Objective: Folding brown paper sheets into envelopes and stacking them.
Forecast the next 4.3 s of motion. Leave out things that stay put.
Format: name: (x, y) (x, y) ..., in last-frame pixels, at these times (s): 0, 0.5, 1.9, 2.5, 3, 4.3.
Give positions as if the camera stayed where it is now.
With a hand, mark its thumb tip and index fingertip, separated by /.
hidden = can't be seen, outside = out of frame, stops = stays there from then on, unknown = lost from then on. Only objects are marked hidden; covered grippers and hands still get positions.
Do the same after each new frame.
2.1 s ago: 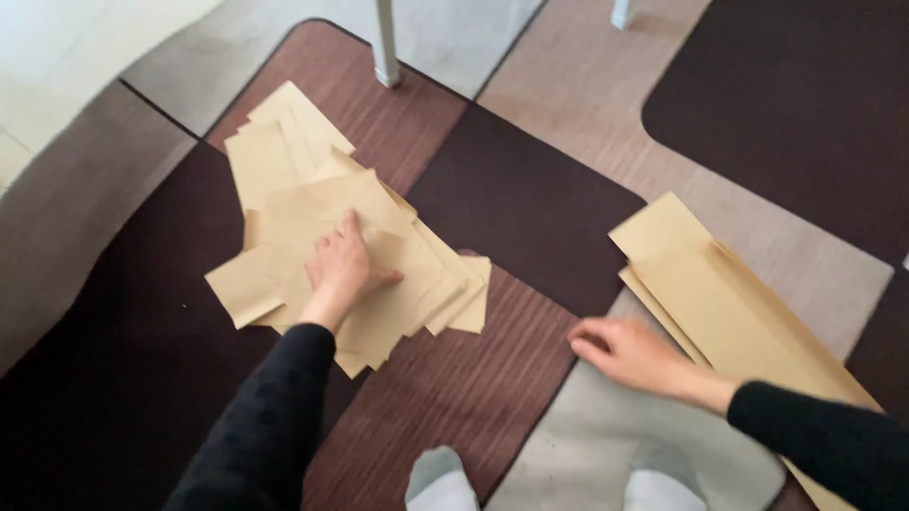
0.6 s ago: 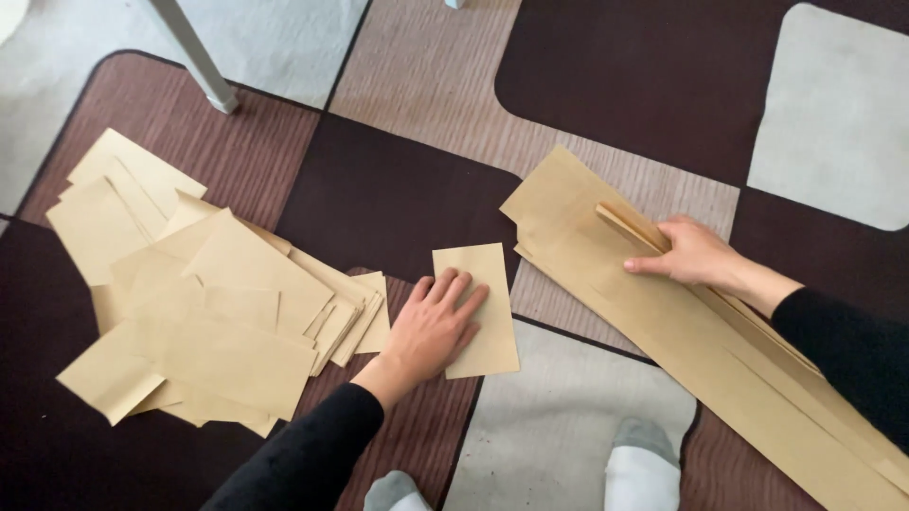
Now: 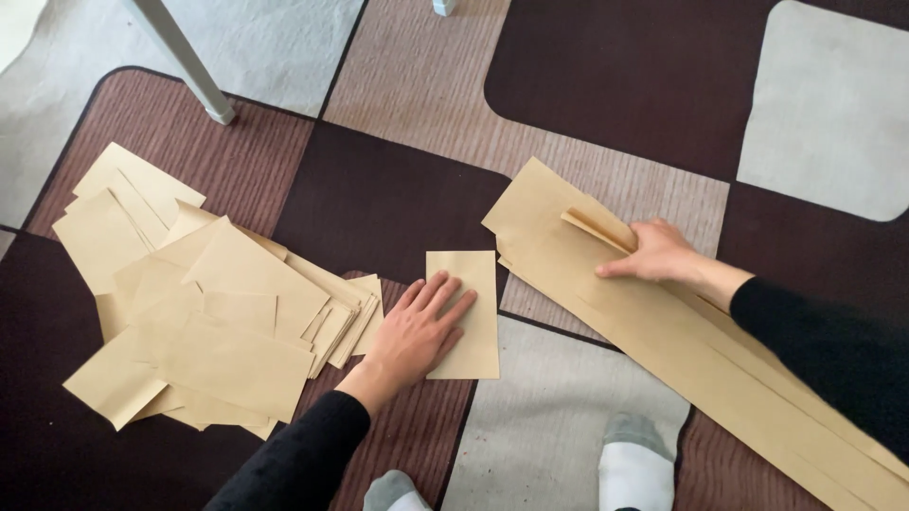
stack of long brown paper strips: (689, 329) (747, 300) (630, 250) stops
small brown paper sheet: (237, 366) (237, 366) (304, 336) (468, 315) (469, 311) (464, 305)
left hand: (458, 333)/(472, 293) (458, 334)/(467, 295) (308, 310)/(301, 313) (436, 306)/(433, 310) (437, 306)/(430, 313) (351, 321)/(350, 310)
right hand: (595, 279)/(625, 242) (703, 217)/(727, 193) (484, 308)/(478, 284) (499, 303)/(508, 317) (500, 301)/(513, 318) (508, 276)/(514, 298)

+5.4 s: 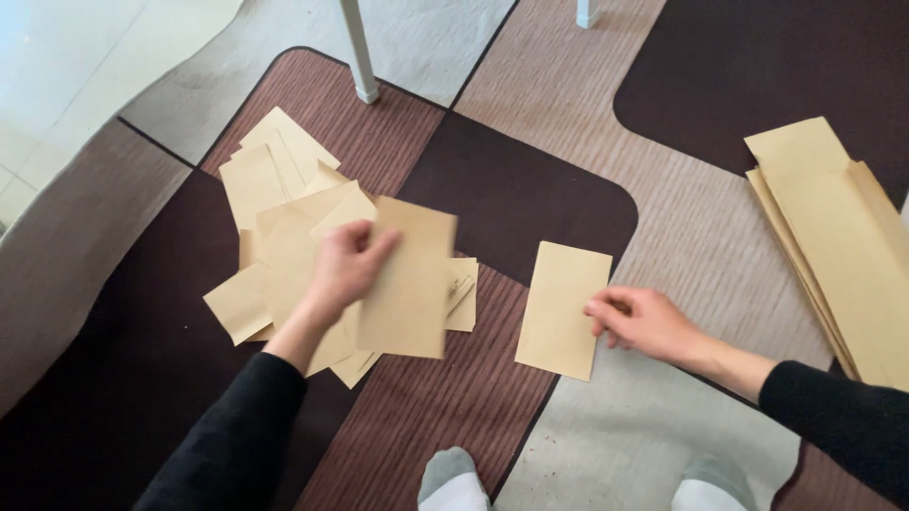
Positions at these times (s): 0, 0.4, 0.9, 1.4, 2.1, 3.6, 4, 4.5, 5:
small brown paper sheet: (406, 277) (551, 328) (575, 308) (575, 293) (574, 287) (570, 295) (570, 295) (570, 295) hidden
small brown paper sheet: (345, 210) (345, 210) (345, 210) (345, 210) (345, 210) (418, 229) (530, 303) (558, 328) (568, 309)
left hand: (402, 237)/(389, 249) (539, 289)/(524, 304) (540, 305)/(527, 313) (539, 297)/(528, 305) (539, 299)/(524, 304) (404, 225)/(403, 226) (518, 276)/(511, 266) (522, 314)/(513, 317) (533, 292)/(523, 299)
right hand: (594, 304)/(591, 313) (579, 322)/(583, 334) (606, 312)/(613, 327) (603, 308)/(615, 326) (604, 309)/(619, 326) (600, 311)/(598, 320) (578, 312)/(576, 305) (596, 325)/(605, 339) (608, 309)/(615, 324)

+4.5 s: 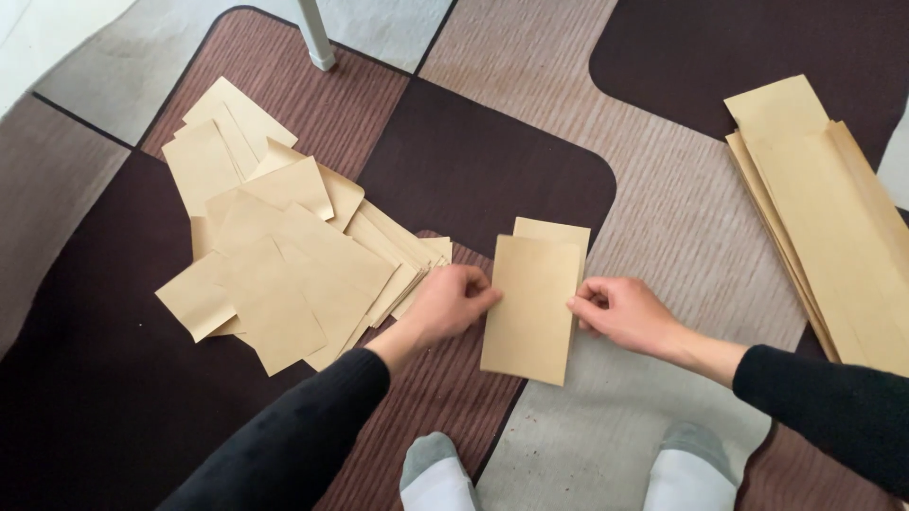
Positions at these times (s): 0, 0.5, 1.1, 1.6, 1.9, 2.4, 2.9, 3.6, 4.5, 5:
small brown paper sheet: (533, 309) (542, 289) (541, 290) (534, 292) (534, 292) (534, 292) (534, 292) (534, 292) hidden hidden
small brown paper sheet: (271, 307) (271, 307) (271, 307) (271, 307) (271, 307) (257, 324) (265, 336) (500, 292) (540, 296) (540, 295)
left hand: (494, 297)/(486, 301) (506, 273)/(496, 281) (505, 274)/(494, 282) (456, 278)/(453, 276) (302, 299)/(317, 284) (263, 317)/(286, 297) (268, 330)/(258, 316) (477, 284)/(468, 281) (508, 285)/(493, 292) (509, 281)/(494, 289)
right hand: (571, 305)/(580, 317) (583, 287)/(590, 302) (580, 289)/(593, 303) (584, 293)/(592, 301) (574, 291)/(575, 301) (572, 301)/(571, 311) (574, 309)/(574, 317) (550, 306)/(546, 305) (574, 304)/(583, 315) (571, 307)/(582, 318)

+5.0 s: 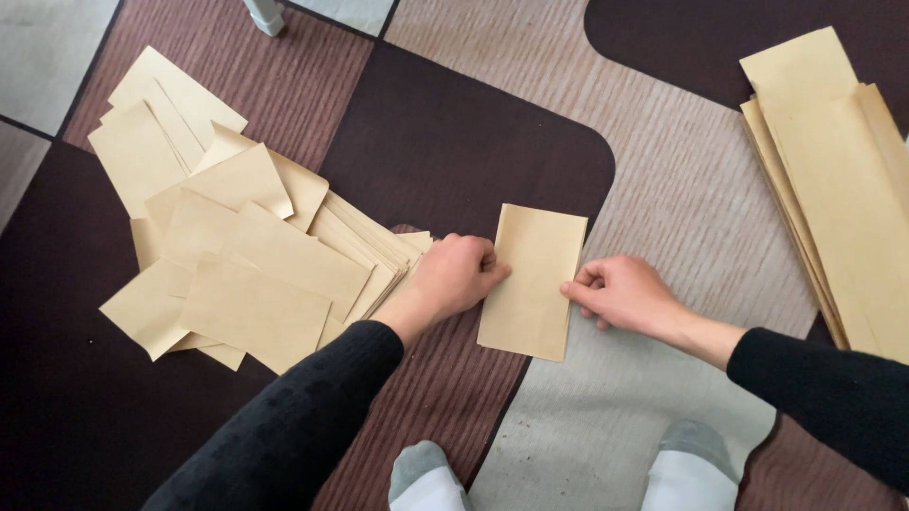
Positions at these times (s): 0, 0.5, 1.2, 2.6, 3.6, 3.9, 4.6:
small brown paper sheet: (256, 312) (256, 312) (243, 326) (509, 328) (533, 276) stops
left hand: (499, 270)/(484, 279) (495, 273)/(475, 279) (264, 339)/(279, 282) (476, 320)/(462, 327) (498, 268)/(481, 277) (498, 271)/(477, 276) (495, 262)/(476, 270)
right hand: (567, 296)/(578, 307) (574, 296)/(589, 308) (559, 301)/(562, 314) (551, 323)/(557, 337) (569, 287)/(582, 303) (566, 288)/(583, 304) (571, 278)/(587, 300)

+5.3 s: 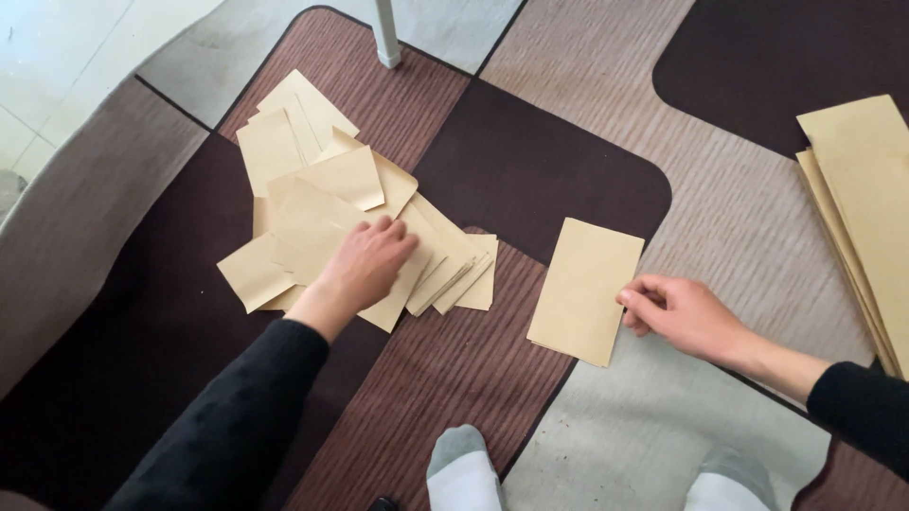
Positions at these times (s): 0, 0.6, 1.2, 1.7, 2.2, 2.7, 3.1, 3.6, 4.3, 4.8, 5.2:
small brown paper sheet: (355, 273) (363, 286) (557, 316) (587, 303) (592, 289) (592, 289) (592, 290) (583, 284) stops
small brown paper sheet: (320, 220) (320, 220) (320, 220) (320, 220) (320, 220) (320, 220) (320, 220) (320, 220) (336, 247) (410, 212) (552, 280)
left hand: (391, 274)/(409, 245) (385, 274)/(377, 267) (550, 284)/(540, 284) (555, 296)/(538, 301) (560, 281)/(541, 288) (557, 281)/(540, 286) (558, 285)/(535, 286) (475, 250)/(474, 244) (364, 272)/(385, 197) (397, 202)/(392, 199) (473, 220)/(470, 217)
right hand: (630, 298)/(624, 308) (623, 310)/(617, 317) (596, 327)/(598, 339) (626, 311)/(632, 329) (630, 301)/(636, 319) (626, 302)/(637, 322) (626, 302)/(642, 324) (625, 291)/(630, 309) stops

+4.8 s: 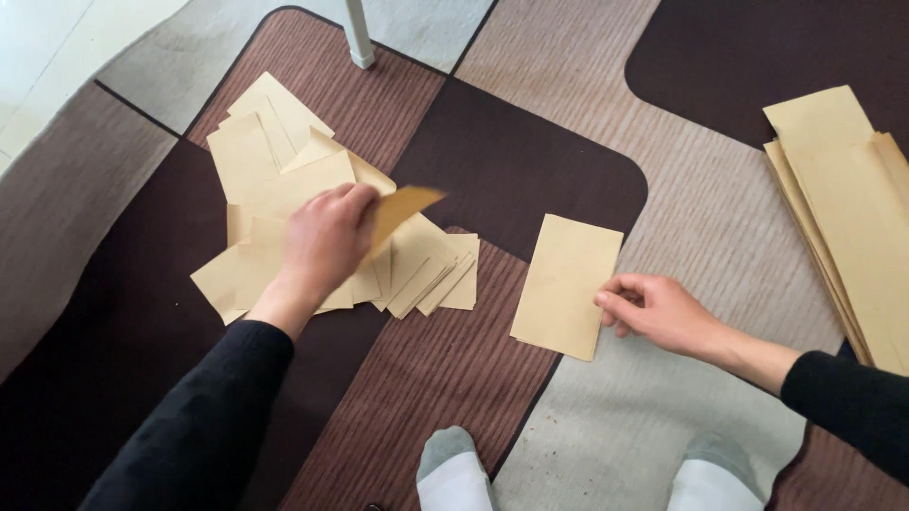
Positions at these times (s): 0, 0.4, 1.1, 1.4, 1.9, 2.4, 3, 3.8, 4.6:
small brown paper sheet: (391, 220) (533, 284) (566, 287) (566, 286) (566, 286) (552, 286) stops
small brown paper sheet: hidden (287, 278) (287, 278) (287, 278) (287, 278) (287, 278) (282, 281) (295, 283) (299, 295)
left hand: (378, 210)/(372, 207) (454, 226)/(451, 223) (530, 275)/(519, 279) (532, 275)/(522, 280) (532, 275)/(518, 279) (473, 267)/(470, 263) (305, 294)/(301, 235) (314, 292)/(289, 250) (315, 288)/(275, 249)
right hand: (603, 300)/(602, 310) (608, 299)/(607, 309) (605, 298)/(609, 315) (605, 298)/(608, 317) (600, 299)/(611, 319) (610, 286)/(613, 313) (594, 286)/(592, 310) (589, 292)/(587, 315) (587, 293)/(584, 316)

